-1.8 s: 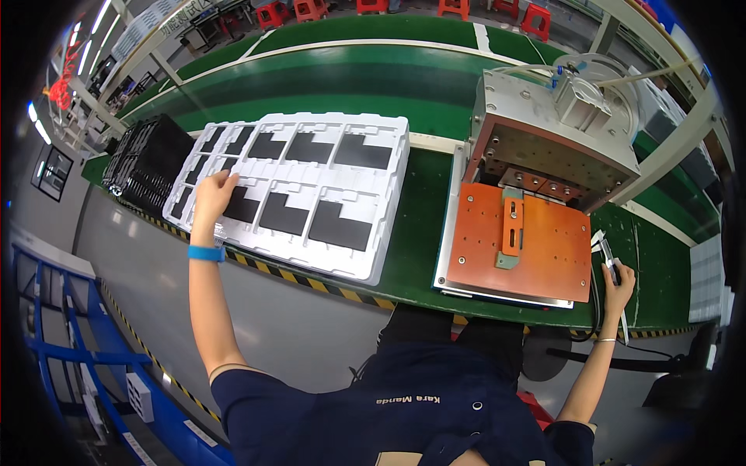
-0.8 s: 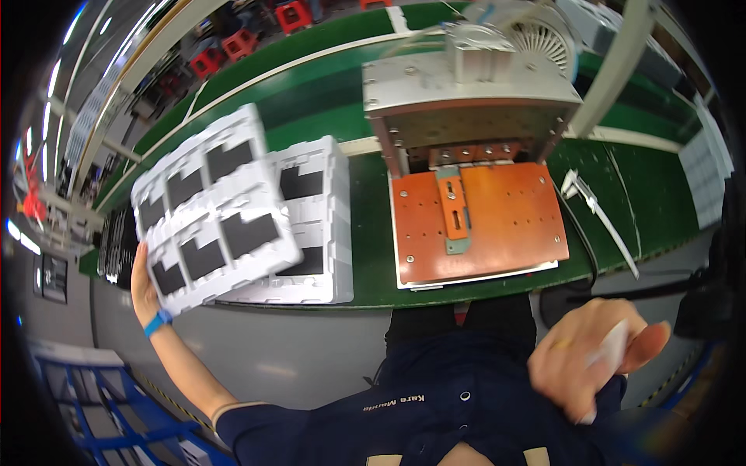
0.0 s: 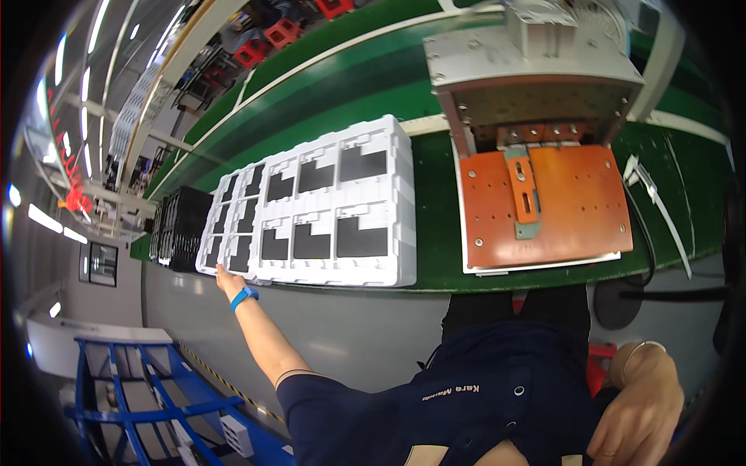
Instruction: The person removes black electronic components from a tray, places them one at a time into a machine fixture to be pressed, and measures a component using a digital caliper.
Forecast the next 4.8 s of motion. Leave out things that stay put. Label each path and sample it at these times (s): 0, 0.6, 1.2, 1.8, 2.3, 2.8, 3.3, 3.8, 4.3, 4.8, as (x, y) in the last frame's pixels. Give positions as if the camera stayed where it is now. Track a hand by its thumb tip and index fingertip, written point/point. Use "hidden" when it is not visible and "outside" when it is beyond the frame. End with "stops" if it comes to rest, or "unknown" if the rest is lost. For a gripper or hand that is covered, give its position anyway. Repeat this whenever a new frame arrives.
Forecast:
white plastic tray of black components: (232, 219) (215, 226) (222, 226) stops
black L-shaped component: (362, 164) (362, 164) (362, 164) (351, 161) (569, 195) (556, 204) (546, 212) stops
black L-shaped component: (280, 188) (280, 188) (280, 188) (270, 186) (329, 193) stops
left hand: (212, 263)/(216, 262) (220, 262)/(213, 272) (269, 173)/(267, 176) (274, 157)/(268, 169) (346, 160)/(331, 172) (528, 289)/(548, 229) (530, 301)/(547, 235) (528, 301)/(546, 238) (526, 297)/(543, 235) (523, 305)/(542, 239)

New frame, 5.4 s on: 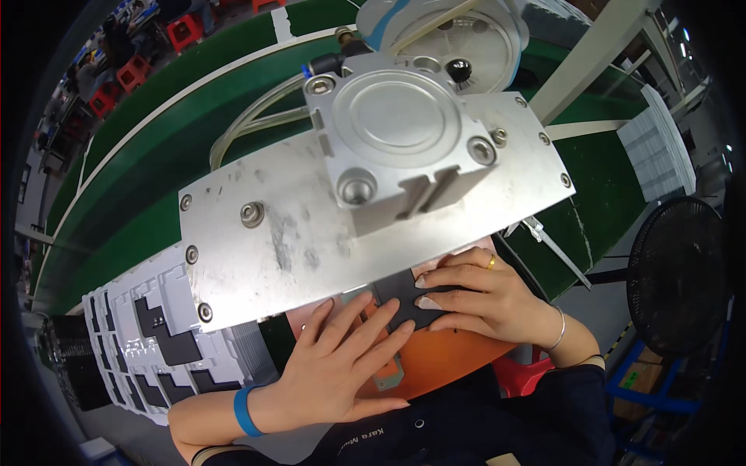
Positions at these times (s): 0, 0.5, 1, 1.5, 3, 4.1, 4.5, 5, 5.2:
silver digital caliper: (543, 238) (543, 238) (543, 238) (543, 238) (572, 248) (478, 317) (480, 326) (469, 328) (469, 329)
black L-shaped component: (404, 298) (408, 312) (411, 310) (406, 299) (373, 360) stops
left hand: (404, 405)/(404, 331) (409, 405)/(408, 337) (410, 402)/(407, 336) (403, 394)/(405, 331) (384, 345)/(384, 327) (379, 352)/(382, 337) stops
right hand: (439, 329)/(426, 301) (440, 335)/(430, 311) (440, 332)/(434, 308) (436, 330)/(433, 311) (563, 260)/(574, 231) (486, 324)/(503, 298) (489, 332)/(507, 307) (482, 335)/(499, 311) (482, 336)/(499, 313)

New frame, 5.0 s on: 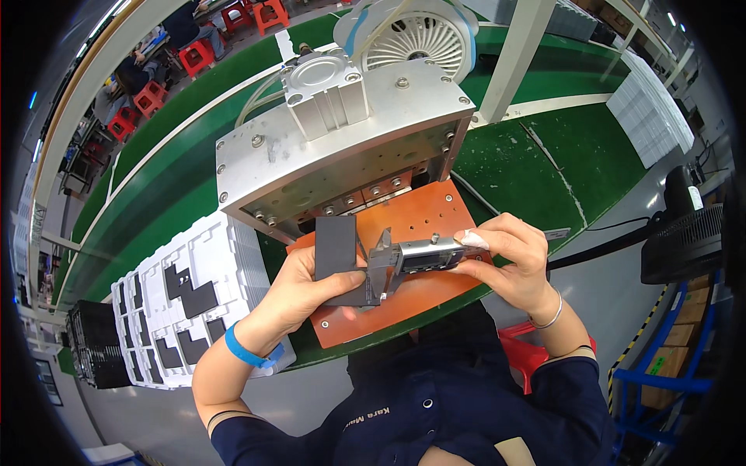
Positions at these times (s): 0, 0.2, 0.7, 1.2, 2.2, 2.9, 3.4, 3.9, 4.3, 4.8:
silver digital caliper: (437, 253) (437, 255) (490, 265) (532, 181) (516, 184) stops
black L-shaped component: (342, 264) (344, 265) (339, 271) (154, 289) stops
black L-shaped component: (198, 299) (198, 299) (198, 299) (198, 299) (303, 289) (401, 268) (399, 263) stops
left hand: (360, 276)/(365, 269) (362, 276)/(367, 268) (355, 282)/(362, 270) (150, 300)/(151, 276) (306, 314)/(301, 272) (408, 337)/(407, 280) (405, 331)/(411, 282) (403, 336)/(410, 287) unknown
right hand: (455, 266)/(459, 232) (455, 267)/(459, 234) (512, 273)/(530, 234) (535, 190)/(541, 173) (534, 177)/(542, 163) (405, 259)/(393, 246) (409, 254)/(399, 236) (418, 244)/(398, 229) stops

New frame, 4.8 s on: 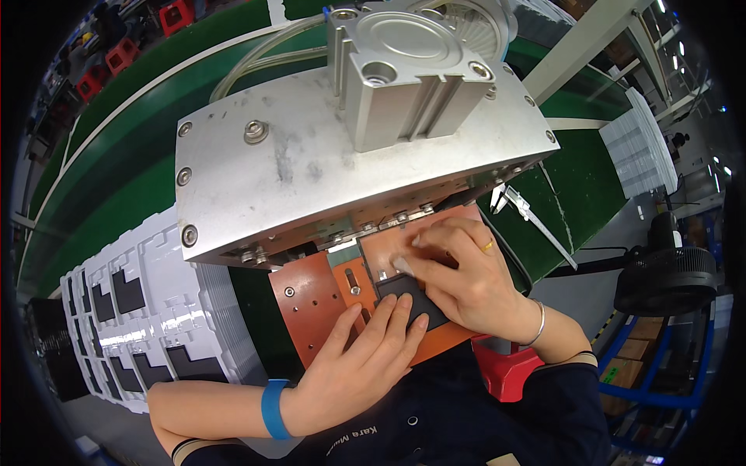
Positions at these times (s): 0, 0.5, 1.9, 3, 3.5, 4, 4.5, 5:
black L-shaped component: (408, 298) (409, 301) (408, 290) (394, 262) (386, 322) (162, 274) stops
black L-shaped component: (127, 292) (127, 292) (127, 292) (127, 292) (127, 292) (127, 292) (136, 288) (125, 314)
right hand: (425, 277)/(406, 261) (418, 279)/(389, 278) (431, 300)/(430, 276) (431, 286)/(433, 264) (415, 337)/(429, 305) (432, 288)/(437, 278) (428, 298)/(432, 288) (464, 287)/(464, 272)

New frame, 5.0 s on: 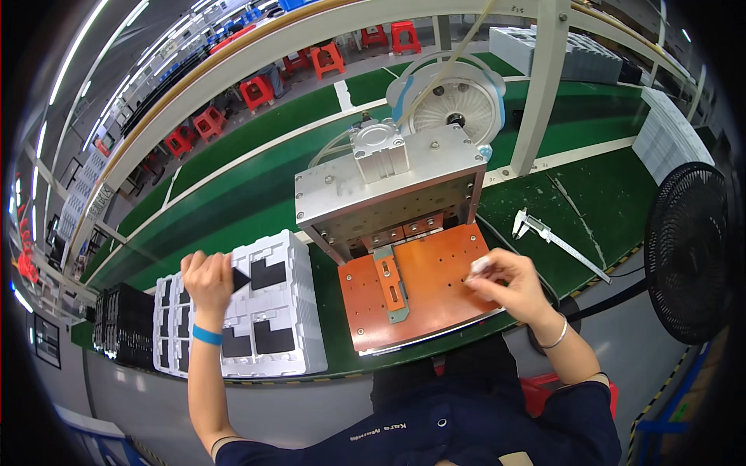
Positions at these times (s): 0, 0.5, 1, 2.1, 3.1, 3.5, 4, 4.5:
black L-shaped component: (234, 280) (447, 289) (431, 285) (431, 292) (432, 291) (424, 275) (431, 293) (434, 299)
left hand: (233, 255)/(227, 269) (446, 272)/(436, 266) (424, 360)/(430, 305) (429, 362)/(436, 311) (423, 367)/(432, 311) (419, 345)/(424, 291) (422, 352)/(430, 302) (423, 354)/(430, 304)
right hand: (473, 283)/(474, 273) (462, 311)/(464, 275) (441, 287)/(435, 271) (441, 282)/(432, 269) (452, 310)/(444, 283) (445, 294)/(440, 272) (445, 295)/(444, 275) (446, 296)/(453, 281)

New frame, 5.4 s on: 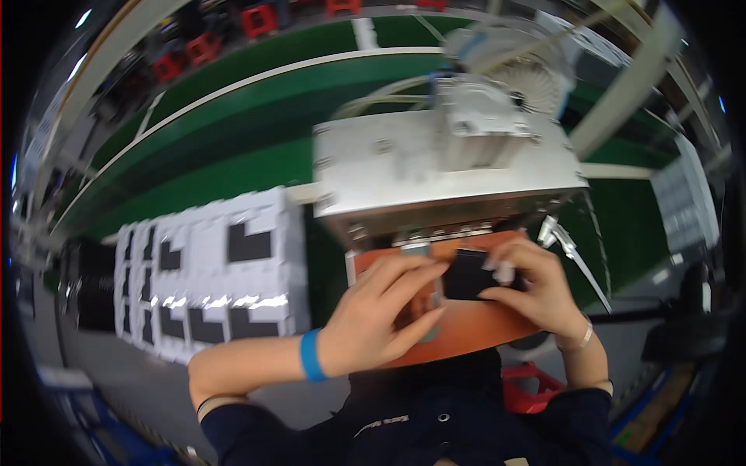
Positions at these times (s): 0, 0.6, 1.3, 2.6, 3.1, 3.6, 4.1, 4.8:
black L-shaped component: (476, 277) (215, 240) (212, 250) (205, 248) stops
black L-shaped component: (205, 329) (205, 329) (205, 329) (205, 329) (211, 331) (203, 312) (480, 328) (469, 297)
left hand: (435, 316)/(444, 269) (194, 235)/(185, 218) (241, 276)/(229, 244) (227, 303)/(217, 302) (216, 299)/(207, 305) (199, 269)/(205, 256) (503, 283)/(474, 284) (435, 374)/(456, 327)
right hand: (485, 299)/(504, 280) (455, 345)/(464, 324) (471, 349)/(478, 338) (480, 342)/(485, 329) (481, 346)/(487, 334) (482, 350)/(489, 335) (546, 296)/(555, 281) (487, 322)/(491, 290)

